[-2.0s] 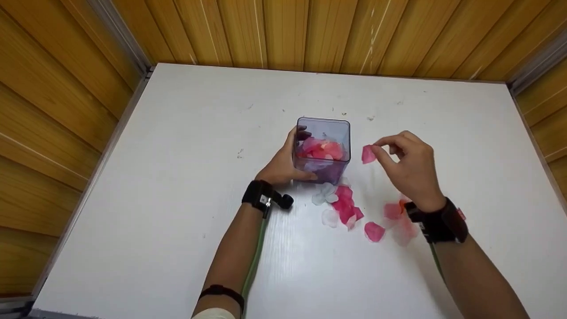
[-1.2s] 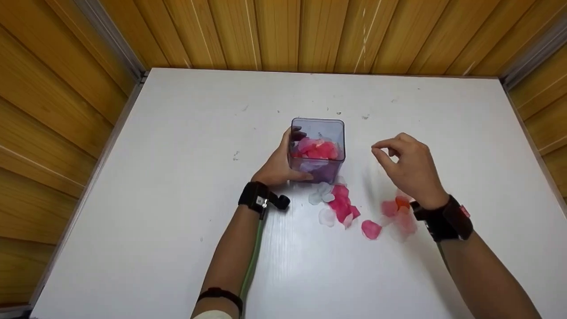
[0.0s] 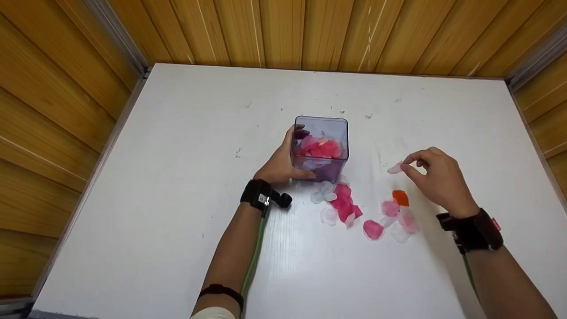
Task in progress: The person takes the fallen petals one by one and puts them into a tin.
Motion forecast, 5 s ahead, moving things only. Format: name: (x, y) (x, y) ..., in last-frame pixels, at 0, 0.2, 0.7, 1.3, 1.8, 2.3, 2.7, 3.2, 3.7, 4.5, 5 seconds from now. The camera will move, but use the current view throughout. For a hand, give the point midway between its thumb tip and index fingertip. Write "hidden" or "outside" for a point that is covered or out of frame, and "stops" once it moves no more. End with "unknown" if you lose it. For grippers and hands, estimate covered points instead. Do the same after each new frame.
pale pink petal: (395, 168) (381, 152) (323, 144) hidden hidden hidden hidden hidden hidden hidden hidden
orange petal: (400, 198) (400, 198) (400, 198) (400, 198) (401, 197) (398, 180) (360, 148) (321, 151) stops
white petal: hidden hidden hidden hidden hidden hidden hidden hidden (387, 221) (387, 193) (360, 151)
round pink petal: (390, 208) (390, 208) (390, 208) (390, 208) (390, 208) (390, 208) (390, 208) (390, 208) (390, 208) (380, 192) (381, 192)
right hand: (407, 170) (394, 153) (340, 145) (382, 159) (408, 200) (405, 183) (369, 150) (328, 142) (387, 164) (395, 192) (375, 151)

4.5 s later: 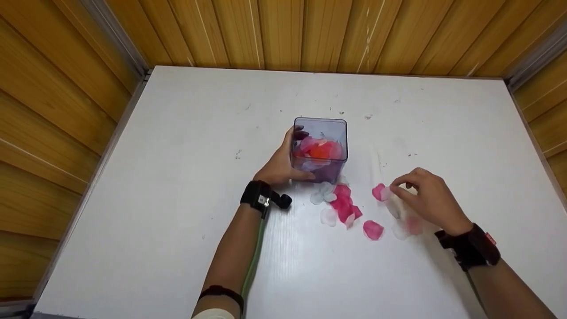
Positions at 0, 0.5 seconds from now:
white petal: (387, 193) (359, 151)
right hand: (395, 192) (375, 152)

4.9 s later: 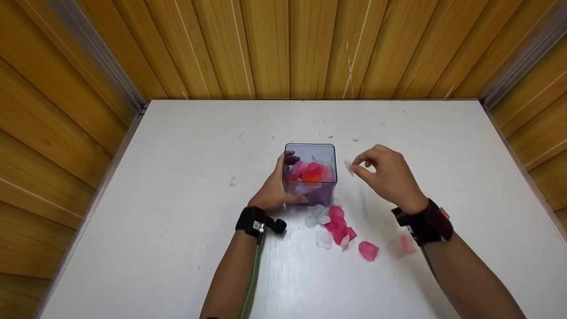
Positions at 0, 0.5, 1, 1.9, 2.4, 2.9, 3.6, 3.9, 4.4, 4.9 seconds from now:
translucent white petal: (349, 167) (321, 166) hidden hidden hidden hidden hidden hidden hidden hidden
thin white petal: hidden hidden (407, 239) (396, 211) (345, 164) (320, 164) hidden hidden hidden hidden
light pink petal: (407, 245) (407, 245) (407, 245) (407, 245) (407, 245) (403, 237) (401, 231) (399, 232) (383, 198) (311, 165)
right hand: (357, 171) (336, 158) (397, 195) (407, 215) (359, 168) (340, 159) (408, 227) (406, 234) (389, 201) (322, 163)

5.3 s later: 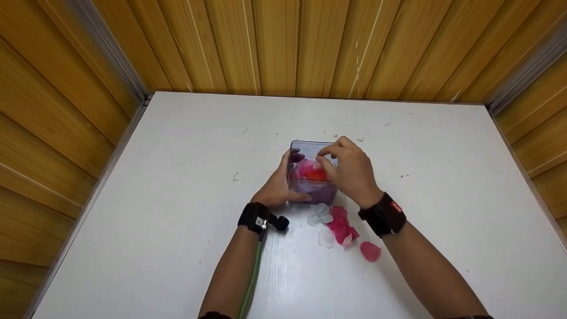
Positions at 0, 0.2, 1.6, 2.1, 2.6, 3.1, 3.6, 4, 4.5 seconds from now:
round white petal: (399, 240) (399, 240) (350, 169) (321, 168) (321, 168) (321, 168) (321, 168) hidden hidden
sheer white petal: hidden hidden (339, 203) (339, 203) (339, 203) (342, 205) (335, 173) (302, 156) hidden
right hand: (324, 161) (361, 173) (365, 179) (340, 164) (355, 203) (355, 210) (348, 178) (318, 158) (354, 194)

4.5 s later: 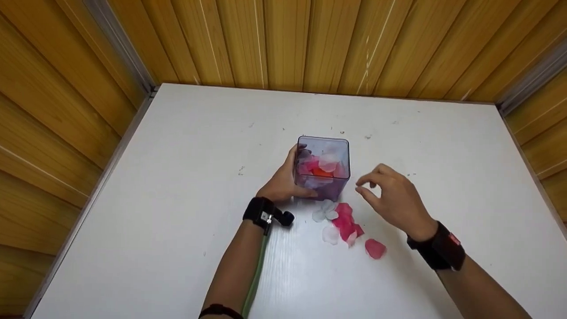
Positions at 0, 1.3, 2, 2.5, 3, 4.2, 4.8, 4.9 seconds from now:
broad rose pink petal: (375, 248) (350, 185) hidden hidden hidden hidden hidden hidden
broad white petal: hidden (368, 265) (368, 265) (368, 265) (359, 236) (305, 168) stops
small blush petal: (352, 238) (352, 238) (352, 238) (352, 238) (352, 238) (352, 238) (352, 221) (353, 213)
right hand: (362, 192) (357, 187) (359, 176) (377, 265) (370, 235) (355, 204) (364, 227) (364, 222)

